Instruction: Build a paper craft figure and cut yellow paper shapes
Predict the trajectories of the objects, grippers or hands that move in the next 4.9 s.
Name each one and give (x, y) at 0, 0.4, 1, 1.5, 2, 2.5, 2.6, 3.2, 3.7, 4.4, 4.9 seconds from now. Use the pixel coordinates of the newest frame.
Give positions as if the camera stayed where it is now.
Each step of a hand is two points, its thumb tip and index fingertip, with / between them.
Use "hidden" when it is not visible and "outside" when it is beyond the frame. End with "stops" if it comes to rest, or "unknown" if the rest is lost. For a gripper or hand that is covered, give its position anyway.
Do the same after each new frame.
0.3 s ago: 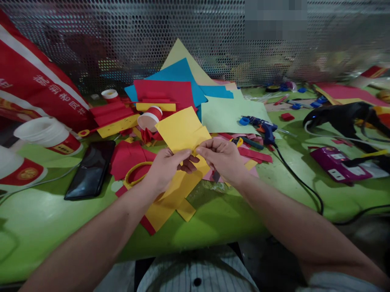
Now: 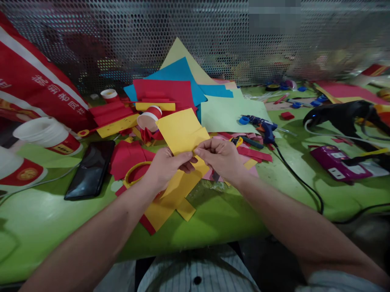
small yellow paper sheet: (183, 131) (183, 129) (185, 128) (185, 129) (185, 130) (186, 128) (187, 127) (211, 111) (222, 105) (244, 91) (244, 91)
scissors with red and yellow handles: (141, 174) (141, 174) (141, 174) (141, 174) (141, 174) (141, 174) (141, 174) (162, 169) (158, 168) (189, 167) (204, 158)
left hand: (195, 155)/(195, 158) (195, 153)/(193, 156) (193, 153)/(192, 153) (196, 152)/(192, 157) (196, 152)/(192, 156) (196, 154)/(193, 158) (195, 153)/(192, 159) (157, 181)/(160, 174) (147, 179)/(153, 160) (174, 196)/(185, 155) (193, 182)/(200, 149)
right hand: (194, 151)/(198, 155) (196, 147)/(200, 151) (193, 148)/(198, 156) (193, 149)/(200, 159) (197, 145)/(201, 158) (192, 149)/(197, 158) (191, 150)/(197, 159) (209, 133)/(209, 147) (218, 128)/(216, 142) (232, 122)/(225, 134) (228, 128)/(221, 133)

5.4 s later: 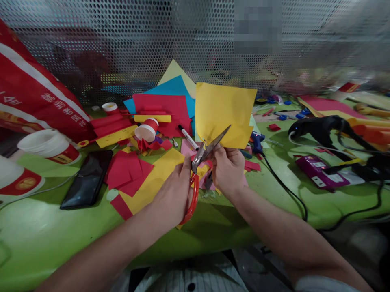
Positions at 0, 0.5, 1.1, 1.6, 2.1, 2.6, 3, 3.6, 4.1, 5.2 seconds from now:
small yellow paper sheet: (224, 114) (224, 116) (224, 116) (221, 116) (212, 116) (211, 117) (213, 117) (209, 117) (209, 117) (202, 121)
scissors with red and yellow handles: (194, 169) (193, 169) (192, 168) (189, 168) (186, 168) (186, 168) (187, 168) (186, 168) (186, 168) (179, 164)
left hand: (187, 188)/(192, 155) (187, 187)/(191, 155) (180, 186)/(189, 154) (173, 183)/(186, 152) (171, 181)/(185, 154) (173, 181)/(184, 154) (175, 181)/(186, 154) (172, 182)/(182, 159) (173, 180)/(182, 160) (161, 174)/(176, 158)
right hand: (213, 144)/(205, 151) (211, 146)/(204, 153) (211, 147)/(204, 152) (209, 147)/(205, 151) (208, 147)/(205, 153) (208, 147)/(204, 152) (207, 146)/(203, 152) (207, 146)/(203, 151) (207, 145)/(203, 152) (203, 148)/(203, 157)

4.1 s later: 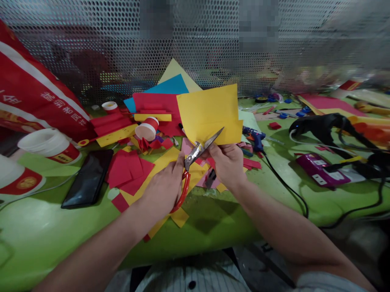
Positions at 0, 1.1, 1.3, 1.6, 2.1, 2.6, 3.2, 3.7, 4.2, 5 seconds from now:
small yellow paper sheet: (210, 115) (203, 119) (203, 119) (201, 120) (195, 124) (203, 127) (187, 132) (182, 139) (181, 140) (179, 143)
scissors with red and yellow handles: (186, 166) (180, 162) (179, 162) (177, 163) (171, 163) (159, 174) (142, 179) stops
left hand: (174, 179)/(183, 159) (162, 172)/(177, 157) (162, 173)/(177, 155) (162, 172)/(176, 156) (160, 177)/(170, 153) (151, 185)/(158, 169) (193, 151)/(186, 156) (191, 159)/(186, 163) (191, 166)/(189, 165) (191, 165)/(188, 166)
right hand: (207, 143)/(204, 150) (204, 146)/(204, 155) (203, 147)/(204, 156) (202, 149)/(202, 156) (200, 145)/(197, 153) (201, 140)/(202, 150) (190, 154)/(193, 164) (185, 162)/(189, 168) (187, 159)/(194, 168) (189, 155)/(193, 166)

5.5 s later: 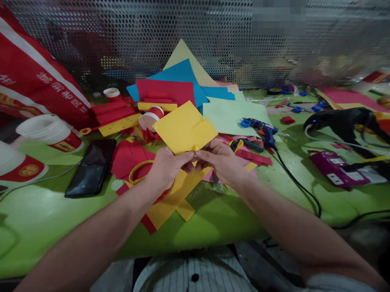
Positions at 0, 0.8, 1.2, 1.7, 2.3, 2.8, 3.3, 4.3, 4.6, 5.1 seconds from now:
right hand: (194, 153)/(195, 152) (198, 148)/(202, 156) (198, 149)/(202, 158) (198, 149)/(202, 158) (196, 148)/(202, 157) (199, 150)/(202, 161) (198, 151)/(202, 161) (199, 151)/(202, 160) (199, 152)/(201, 158) (200, 145)/(200, 155)

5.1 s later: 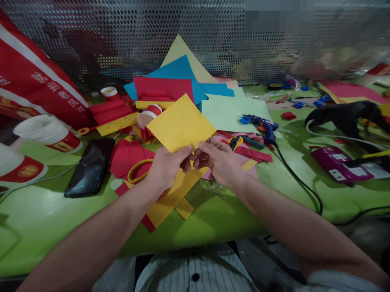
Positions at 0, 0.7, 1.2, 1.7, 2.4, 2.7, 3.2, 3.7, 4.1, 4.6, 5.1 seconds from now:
small yellow paper sheet: (182, 126) (198, 118) (206, 114) (228, 93) (230, 91) (220, 97) (214, 100) (208, 105) (207, 107) (196, 126) (194, 127)
scissors with red and yellow handles: (144, 170) (144, 170) (165, 169) (174, 167) (193, 159) (201, 156) (198, 154) (189, 153) (187, 154) (178, 160) (174, 162)
left hand: (195, 148)/(193, 153) (182, 149)/(182, 160) (150, 184)/(157, 163) (162, 185)/(172, 160) unknown
right hand: (198, 143)/(198, 153) (204, 135)/(209, 145) (210, 132)/(216, 142) (232, 118)/(234, 129) (231, 122)/(233, 134) (224, 127)/(226, 137) (219, 132)/(221, 139) (211, 137)/(211, 141) (209, 138)/(208, 143) (203, 144)/(204, 148) (202, 147)/(202, 150)

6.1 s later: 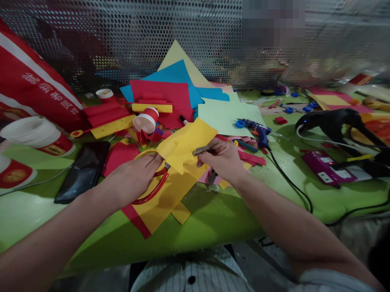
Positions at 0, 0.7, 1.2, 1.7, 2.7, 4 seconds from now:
small yellow paper sheet: (186, 144) (185, 145) (186, 137) (184, 141) (182, 149) (182, 151)
left hand: (150, 169)/(163, 156) (149, 172)/(161, 163) (161, 173)/(172, 163) (157, 170)/(170, 155) (156, 173)/(168, 163) (157, 175)/(170, 164)
right hand: (198, 156)/(199, 160) (194, 157)/(195, 157) (197, 148)/(199, 151) (195, 155)/(192, 155) (196, 163)/(196, 165) (193, 161)/(192, 165)

